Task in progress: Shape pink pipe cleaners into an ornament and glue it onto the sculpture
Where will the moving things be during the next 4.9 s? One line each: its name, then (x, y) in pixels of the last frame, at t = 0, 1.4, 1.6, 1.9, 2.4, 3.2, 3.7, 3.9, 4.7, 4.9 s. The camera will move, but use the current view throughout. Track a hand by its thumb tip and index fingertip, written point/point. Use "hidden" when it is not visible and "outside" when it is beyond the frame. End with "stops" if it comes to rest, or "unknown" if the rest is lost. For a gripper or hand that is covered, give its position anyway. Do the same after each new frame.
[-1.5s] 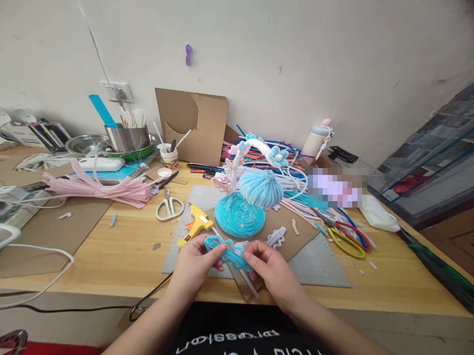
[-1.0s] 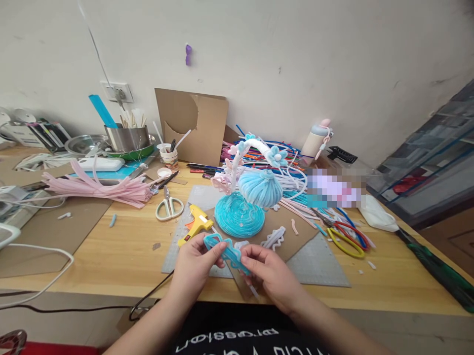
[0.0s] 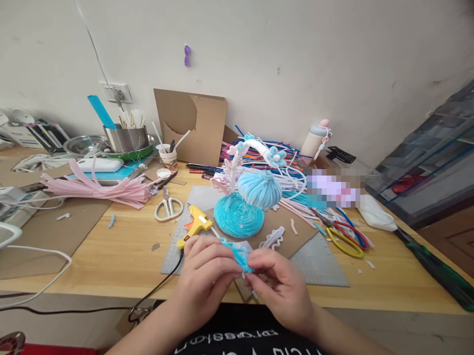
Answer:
wavy blue pipe cleaner ornament: (233, 251) (231, 262) (230, 258) (227, 251) (225, 256) (231, 260) (231, 259) (233, 260) stops
left hand: (235, 266)/(242, 273) (231, 281)/(245, 285) (226, 281)/(240, 289) (229, 285)/(242, 284) (221, 241)/(217, 246) (233, 252)/(228, 256) (232, 251)/(229, 258) (233, 253)/(229, 259) (233, 253)/(227, 257) (232, 259)/(228, 251)
right hand: (252, 278)/(250, 269) (253, 292)/(252, 288) (256, 295)/(253, 286) (245, 265)/(244, 281) (239, 269)/(240, 277) (239, 256)/(239, 261) (241, 255)/(243, 262) (240, 256)/(243, 262) (237, 264)/(240, 271) (241, 265)/(248, 271)

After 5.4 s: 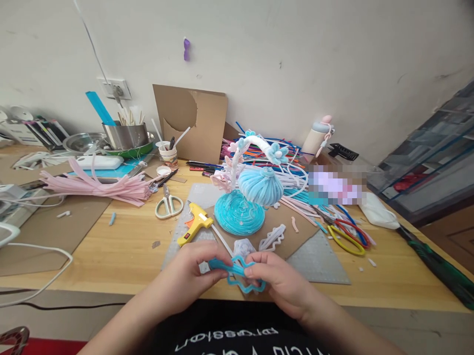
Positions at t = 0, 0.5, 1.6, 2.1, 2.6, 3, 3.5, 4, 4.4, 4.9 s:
wavy blue pipe cleaner ornament: (237, 273) (238, 279) (240, 277) (237, 269) (237, 274) (238, 276) (236, 265) (236, 263) (238, 259) (244, 262)
left hand: (230, 271)/(235, 269) (229, 275)/(230, 280) (230, 267)/(228, 267) (228, 254)/(223, 267) (240, 272)/(230, 271) (242, 271)/(234, 279) (237, 257)/(230, 268) (236, 253)/(231, 263) (234, 249)/(235, 254) (240, 253)/(242, 256)
right hand: (244, 272)/(248, 278) (246, 281)/(253, 284) (247, 284)/(252, 284) (248, 274)/(256, 280) (247, 276)/(255, 279) (246, 278)/(254, 282) (247, 263)/(256, 273) (247, 272)/(248, 262) (258, 267)/(248, 250) (255, 262)/(255, 256)

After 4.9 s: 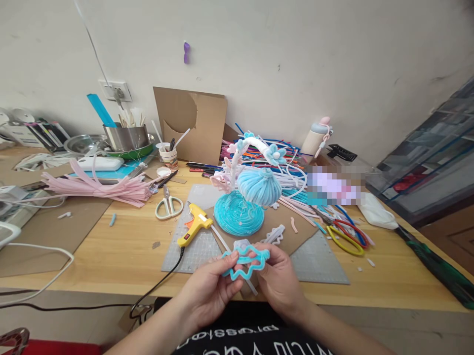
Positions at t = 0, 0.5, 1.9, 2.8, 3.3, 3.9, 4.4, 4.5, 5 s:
wavy blue pipe cleaner ornament: (243, 261) (243, 258) (232, 250) (236, 262) stops
left hand: (239, 253)/(241, 255) (238, 254)/(240, 255) (224, 244)/(221, 247) (240, 259)/(239, 262) (243, 259)/(241, 262) (238, 256)/(238, 260) (240, 260)/(238, 263) stops
right hand: (253, 261)/(253, 256) (257, 255)/(256, 253) (248, 256)/(247, 256) (244, 255)/(247, 263) (242, 257)/(247, 262) (244, 258)/(247, 266) (241, 262)/(243, 267) (241, 263)/(243, 267) (241, 267)/(246, 272)

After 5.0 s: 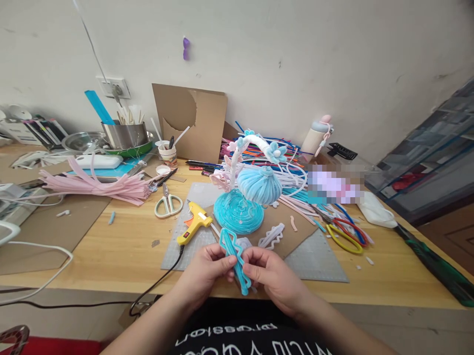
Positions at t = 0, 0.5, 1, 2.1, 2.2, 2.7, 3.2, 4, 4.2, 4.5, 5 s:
wavy blue pipe cleaner ornament: (236, 259) (230, 250) (231, 250) (236, 254) (237, 254) (236, 252) (236, 252) (234, 245) (233, 240) (235, 234) (236, 235)
left hand: (240, 258)/(238, 261) (234, 247)/(232, 254) (239, 248)/(235, 256) (240, 260)/(239, 259) (241, 260)/(239, 261) (239, 256)/(235, 259) (240, 257)/(236, 255) (240, 248)/(239, 252) (236, 237)/(236, 242) (240, 235)/(235, 241) (240, 235)/(236, 241)
right hand: (241, 265)/(246, 270) (239, 258)/(241, 267) (237, 257)/(236, 275) (241, 256)/(242, 274) (241, 256)/(241, 274) (241, 256)/(244, 274) (240, 258)/(242, 278) (241, 254)/(246, 273) (243, 243)/(244, 256) (243, 239)/(247, 245) (246, 241)/(239, 240)

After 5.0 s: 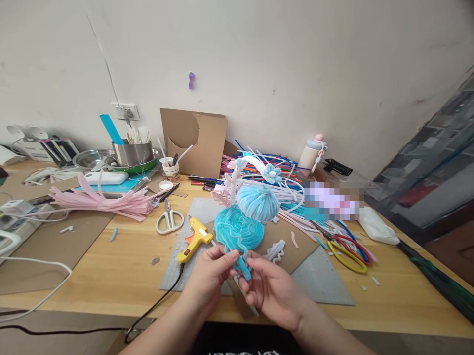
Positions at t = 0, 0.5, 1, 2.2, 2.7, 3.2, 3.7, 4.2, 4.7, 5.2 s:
wavy blue pipe cleaner ornament: (237, 252) (230, 260) (236, 272) (237, 272) (238, 273) (235, 269) (232, 269) (233, 272) (233, 270) (225, 266)
left hand: (241, 252)/(236, 259) (241, 260)/(234, 251) (241, 269)/(234, 261) (237, 265)/(232, 267) (240, 271)/(234, 269) (233, 261)/(230, 262) (235, 259)/(230, 265) (238, 264)/(234, 265) stops
right hand: (247, 259)/(240, 258) (246, 261)/(249, 267) (242, 267)/(242, 267) (244, 265)/(246, 272) (244, 266)/(247, 275) (249, 260)/(248, 265) (244, 264)/(247, 270) (246, 263)/(248, 271) (248, 262)/(249, 267) (243, 266)/(246, 275)

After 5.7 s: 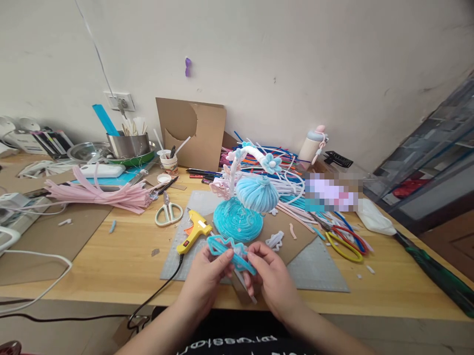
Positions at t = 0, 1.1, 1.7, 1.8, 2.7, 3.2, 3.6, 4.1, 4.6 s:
wavy blue pipe cleaner ornament: (233, 254) (233, 257) (234, 260) (234, 260) (234, 265) (235, 267) (234, 263) (235, 265) (236, 268)
left hand: (236, 250)/(233, 252) (214, 261)/(215, 241) (236, 271)/(241, 274) (236, 270)/(242, 274) (239, 270)/(240, 273) (243, 270)/(242, 277) (233, 268)/(237, 272) (234, 269)/(239, 272) (237, 270)/(243, 277)
right hand: (246, 251)/(249, 260) (255, 259)/(257, 259) (253, 270)/(256, 266) (253, 271)/(255, 267) (251, 276)/(250, 273) (251, 279)/(250, 274) (251, 275)/(248, 270) (250, 276)/(247, 271) (248, 279)/(247, 275)

